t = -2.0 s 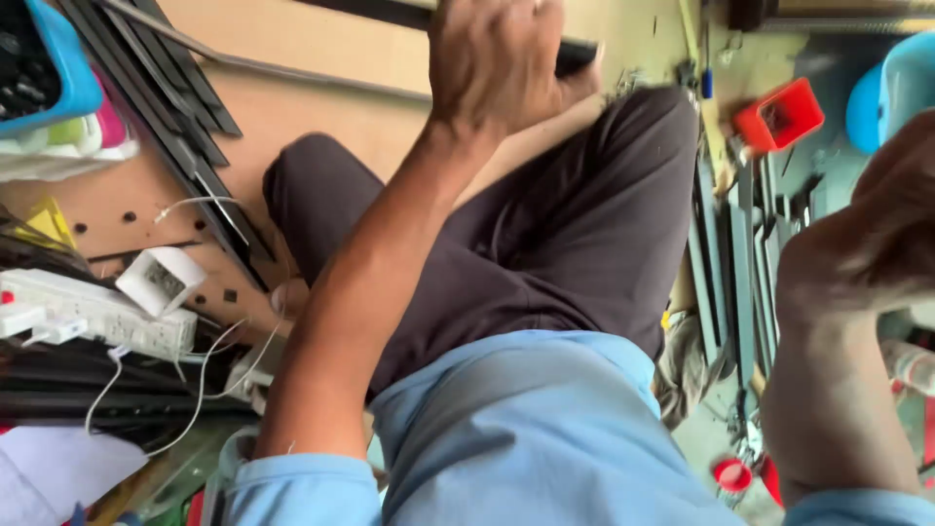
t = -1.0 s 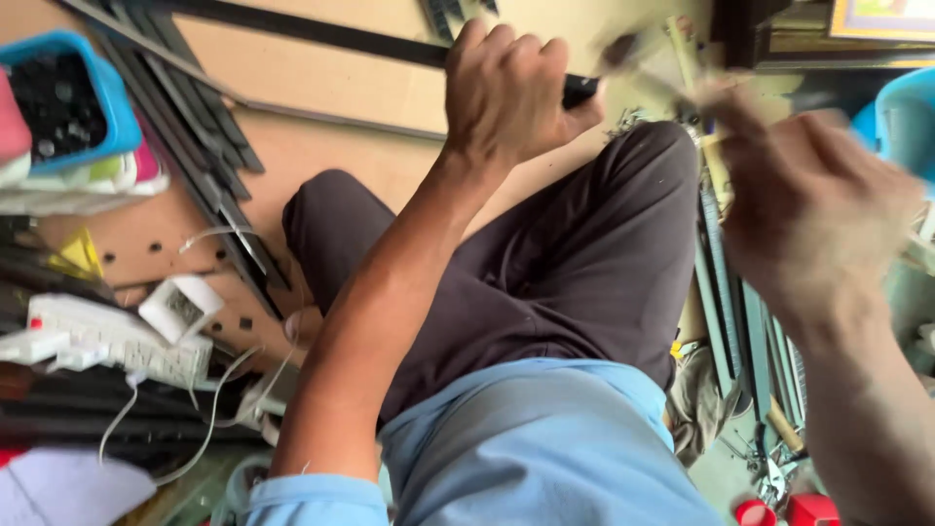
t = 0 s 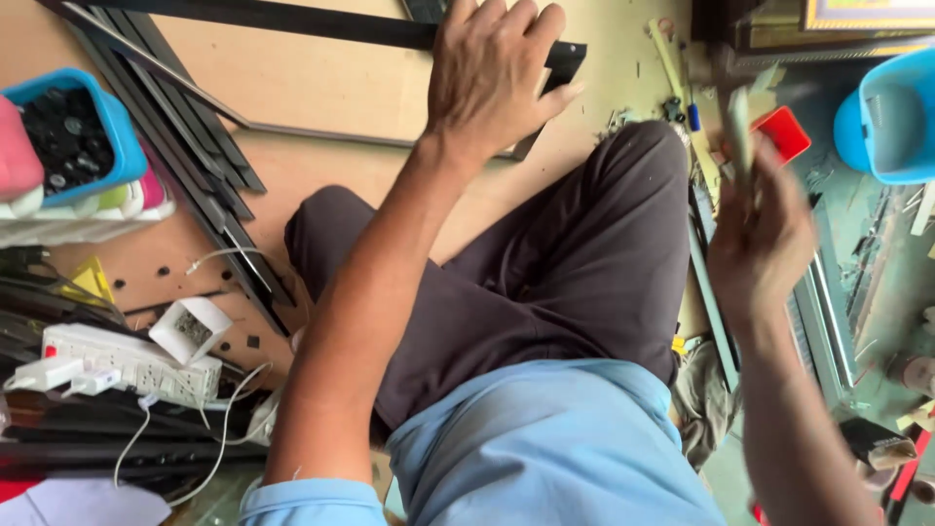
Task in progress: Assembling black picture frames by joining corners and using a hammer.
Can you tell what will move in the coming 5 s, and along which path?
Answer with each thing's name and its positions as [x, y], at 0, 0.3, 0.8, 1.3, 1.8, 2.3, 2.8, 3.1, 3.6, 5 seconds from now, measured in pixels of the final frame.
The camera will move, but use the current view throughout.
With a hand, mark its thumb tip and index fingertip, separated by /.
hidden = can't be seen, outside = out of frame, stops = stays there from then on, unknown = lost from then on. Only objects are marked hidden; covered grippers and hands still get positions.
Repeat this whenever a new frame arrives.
black rectangular picture frame: [336, 76] [356, 46] outside outside [720, 146] outside hidden hidden hidden hidden
hammer with wooden handle: [741, 146] [733, 325] [707, 348] [683, 370] [683, 370] [683, 370] [683, 370] [683, 370] hidden hidden
left hand: [582, 76]/[541, 33] outside outside outside outside [557, 118]/[563, 107] [326, 156]/[330, 139] [363, 149]/[362, 142] [468, 44]/[433, 18] [363, 1]/outside
right hand: [733, 186]/[747, 149] [724, 326]/[739, 304] [695, 257]/[721, 227] [568, 244]/[575, 211] [700, 301]/[692, 274] outside outside [918, 294]/[897, 286] [627, 250]/[640, 228] [592, 239]/[594, 224]

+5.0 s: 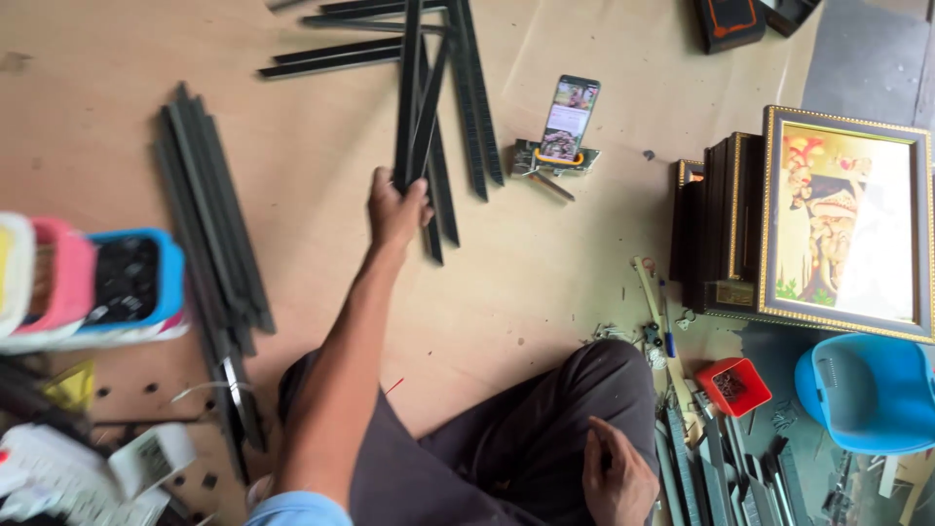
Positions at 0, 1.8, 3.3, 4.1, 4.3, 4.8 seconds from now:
black L-shaped frame half: [408, 95] hidden [342, 244] [339, 241] [331, 239] [323, 236]
black L-shaped frame half: [430, 110] [546, 334] [414, 315] stops
left hand: [423, 185]/[407, 180] [337, 256]/[322, 253] [567, 334]/[574, 336] [580, 351]/[586, 334] [579, 355]/[588, 334] [577, 349]/[581, 332]
right hand: [593, 432]/[597, 418] [605, 341]/[600, 328] [564, 340]/[559, 344] [613, 339]/[579, 337] [615, 332]/[581, 329] [616, 328]/[577, 328]

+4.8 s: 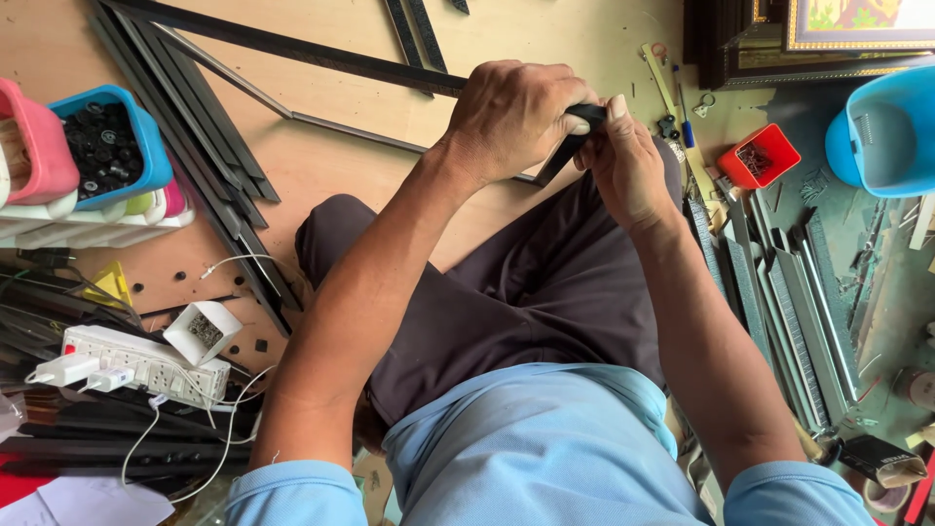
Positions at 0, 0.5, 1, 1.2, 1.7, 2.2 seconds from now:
black L-shaped frame half: [299, 50] [300, 52] [305, 57] [301, 56] [329, 51] [323, 54]
black L-shaped frame half: [421, 150] [423, 147] [427, 148] [423, 148] [433, 154] [441, 156]
left hand: [586, 123]/[587, 100] [584, 121]/[588, 101] [580, 121]/[578, 101] [580, 124]/[579, 102] [599, 156]/[553, 94] [607, 125]/[547, 116]
right hand: [626, 99]/[585, 116] [624, 102]/[580, 115] [609, 115]/[614, 101] [600, 120]/[604, 99] [605, 114]/[608, 99] [595, 120]/[610, 104]

